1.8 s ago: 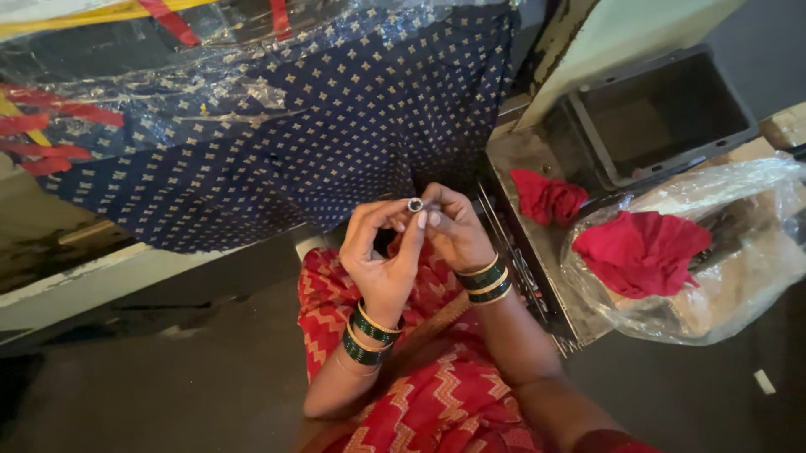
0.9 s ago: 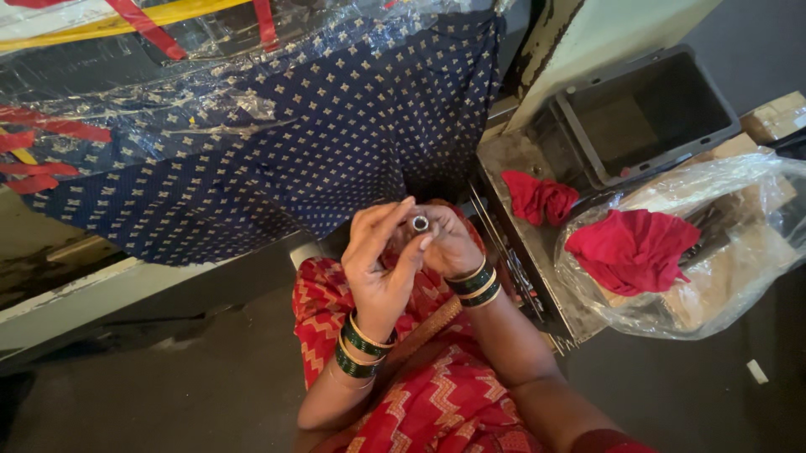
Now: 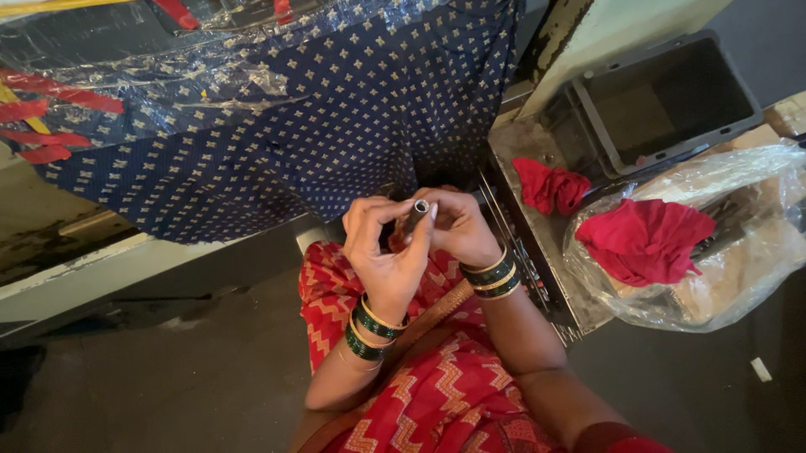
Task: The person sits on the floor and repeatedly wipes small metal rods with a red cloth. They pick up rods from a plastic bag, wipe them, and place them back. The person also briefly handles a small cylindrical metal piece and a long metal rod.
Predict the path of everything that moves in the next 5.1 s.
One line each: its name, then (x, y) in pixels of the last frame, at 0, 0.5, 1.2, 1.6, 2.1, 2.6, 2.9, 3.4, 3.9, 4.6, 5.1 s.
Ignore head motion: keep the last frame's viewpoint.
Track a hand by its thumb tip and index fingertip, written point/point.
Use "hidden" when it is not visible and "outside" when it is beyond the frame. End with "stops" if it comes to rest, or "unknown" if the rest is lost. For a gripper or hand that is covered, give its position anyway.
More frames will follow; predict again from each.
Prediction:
small hollow metal cylinder: (417, 214) (421, 196) (605, 134) (613, 141) (583, 135) (474, 203) (474, 210) (479, 206) (486, 203) (484, 202) (470, 203)
left hand: (429, 211)/(410, 207) (435, 211)/(402, 192) (490, 233)/(490, 226) (483, 226)/(486, 222) (485, 227)/(488, 207) (470, 214)/(470, 191) (472, 218)/(472, 199) (479, 218)/(473, 193) (480, 221)/(474, 191) (475, 225)/(469, 198) (465, 220)/(465, 197)
right hand: (412, 230)/(410, 219) (428, 214)/(421, 199) (620, 120)/(630, 124) (626, 117)/(629, 126) (611, 130)/(602, 139) (492, 200)/(485, 195) (475, 225)/(473, 208) (481, 218)/(475, 198) (484, 213)/(478, 190) stops

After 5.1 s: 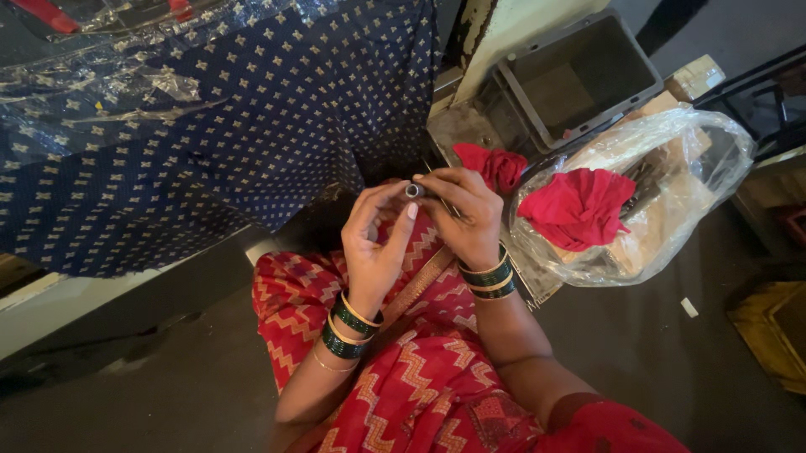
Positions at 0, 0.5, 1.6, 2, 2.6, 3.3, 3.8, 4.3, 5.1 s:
small hollow metal cylinder: (414, 191) (415, 189) (424, 194) (426, 205) (410, 210) (547, 159) (700, 185) hidden hidden
left hand: (412, 208)/(408, 186) (407, 204)/(405, 183) (418, 213)/(415, 192) (422, 219)/(413, 195) (406, 213)/(405, 201) (443, 223)/(445, 215) (497, 258)/(497, 257) (509, 266)/(515, 253) (473, 239)/(473, 236)
right hand: (424, 198)/(422, 175) (424, 201)/(423, 179) (426, 208)/(412, 192) (425, 216)/(413, 205) (424, 232)/(412, 209) (528, 159)/(539, 143) (691, 184)/(704, 181) (688, 176)/(707, 165) (489, 190)/(497, 158)

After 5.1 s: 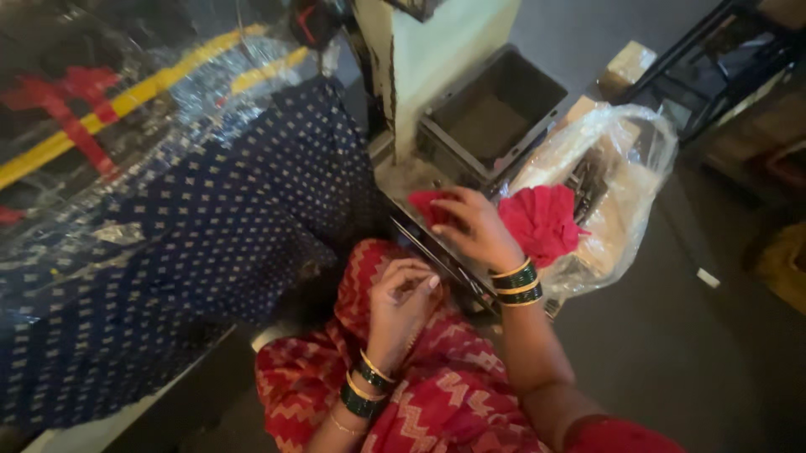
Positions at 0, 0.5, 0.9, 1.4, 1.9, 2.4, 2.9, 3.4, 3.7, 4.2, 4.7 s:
sliding machine door with blue fabric: (126, 239) (126, 239) (126, 239) (121, 226) (108, 228) (129, 182) (127, 175) (103, 211) (96, 211) (98, 216) (106, 205)
left hand: (434, 282)/(433, 278) (406, 273)/(407, 265) (394, 267)/(397, 256) (342, 243)/(347, 232) (297, 96)/(281, 76) outside outside/(262, 8) (283, 17)/(250, 37) (291, 10)/(262, 30) (296, 10)/(269, 29) (271, 10)/(249, 24)
right hand: (438, 231)/(436, 201) (346, 166)/(333, 123) (311, 20)/outside outside (328, 36)/(308, 16) (340, 5)/outside (351, 19)/outside (322, 1)/(304, 14) (296, 18)/outside (302, 37)/(290, 24) outside

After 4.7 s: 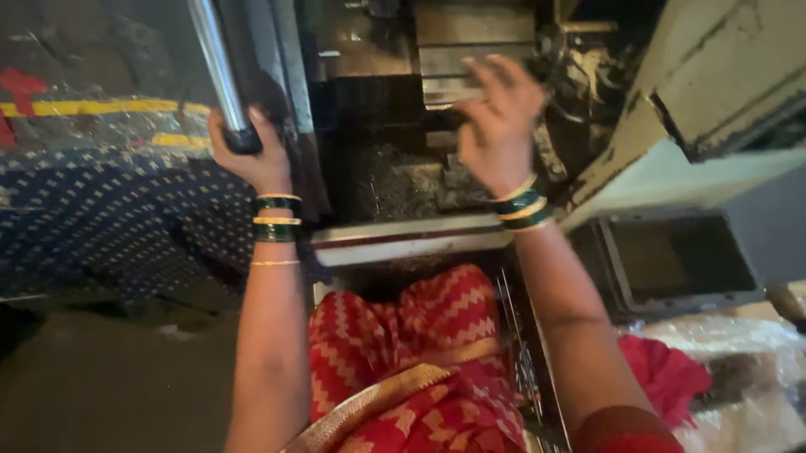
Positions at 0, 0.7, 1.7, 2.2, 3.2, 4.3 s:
large red cloth: (665, 377) (665, 377) (665, 377) (665, 377) (665, 377) (613, 366)
sliding machine door with blue fabric: (63, 164) (161, 180) (341, 166) (345, 165) (369, 181) (369, 181)
left hand: (255, 110)/(235, 108) (419, 125)/(381, 95) (614, 132)/(593, 91) (609, 140)/(600, 94) (548, 325)/(556, 276) (513, 360)/(525, 345)
right hand: (474, 126)/(460, 114) (736, 206)/(723, 194) (698, 199)/(698, 184) (702, 197)/(705, 181) (571, 310)/(578, 296) (631, 377)/(648, 362)

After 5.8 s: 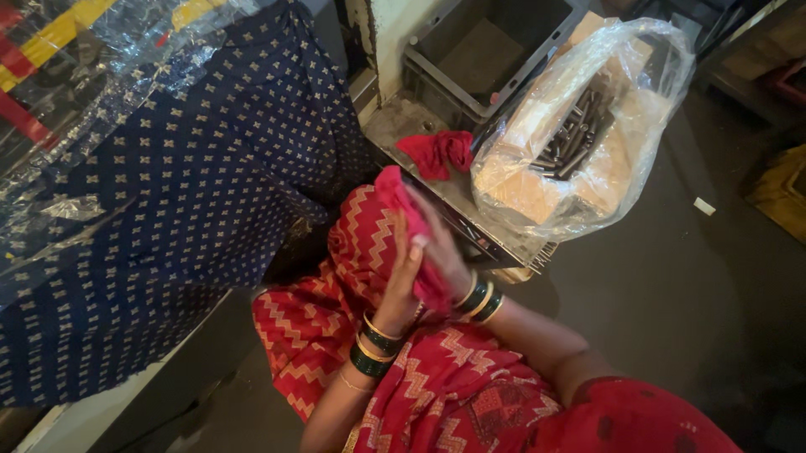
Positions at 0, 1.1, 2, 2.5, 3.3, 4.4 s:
large red cloth: (413, 239) (398, 248) (414, 241) (427, 241) (529, 146) (516, 122)
left hand: (416, 250)/(403, 204) (361, 250)/(402, 253) (375, 251)/(403, 223) (402, 249)/(423, 231) (430, 268)/(453, 273) (422, 249)/(440, 253)
right hand: (412, 233)/(416, 189) (412, 230)/(382, 244) (398, 262)/(398, 220) (421, 246)/(406, 223) (518, 148)/(558, 123) (501, 146)/(522, 110)

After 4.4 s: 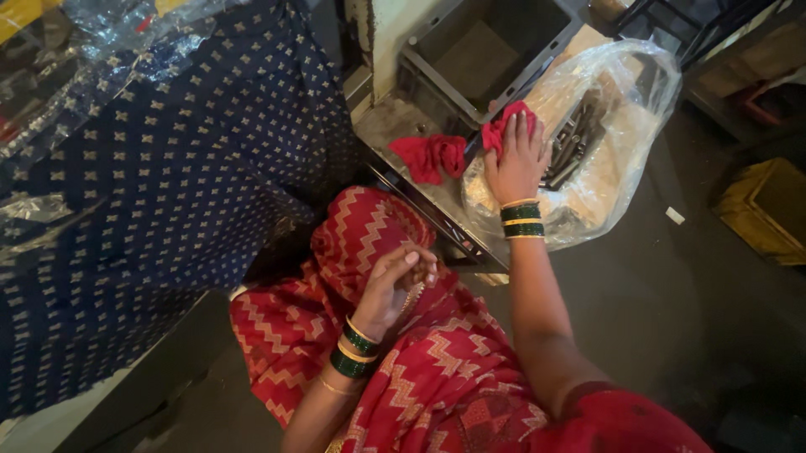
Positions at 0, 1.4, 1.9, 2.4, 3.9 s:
small dark red rag: (428, 156) (428, 156) (428, 156) (428, 156) (564, 237)
left hand: (413, 256)/(430, 260) (256, 184)/(252, 159) (346, 178)/(348, 155) (448, 243)/(452, 230) (491, 284)/(498, 284)

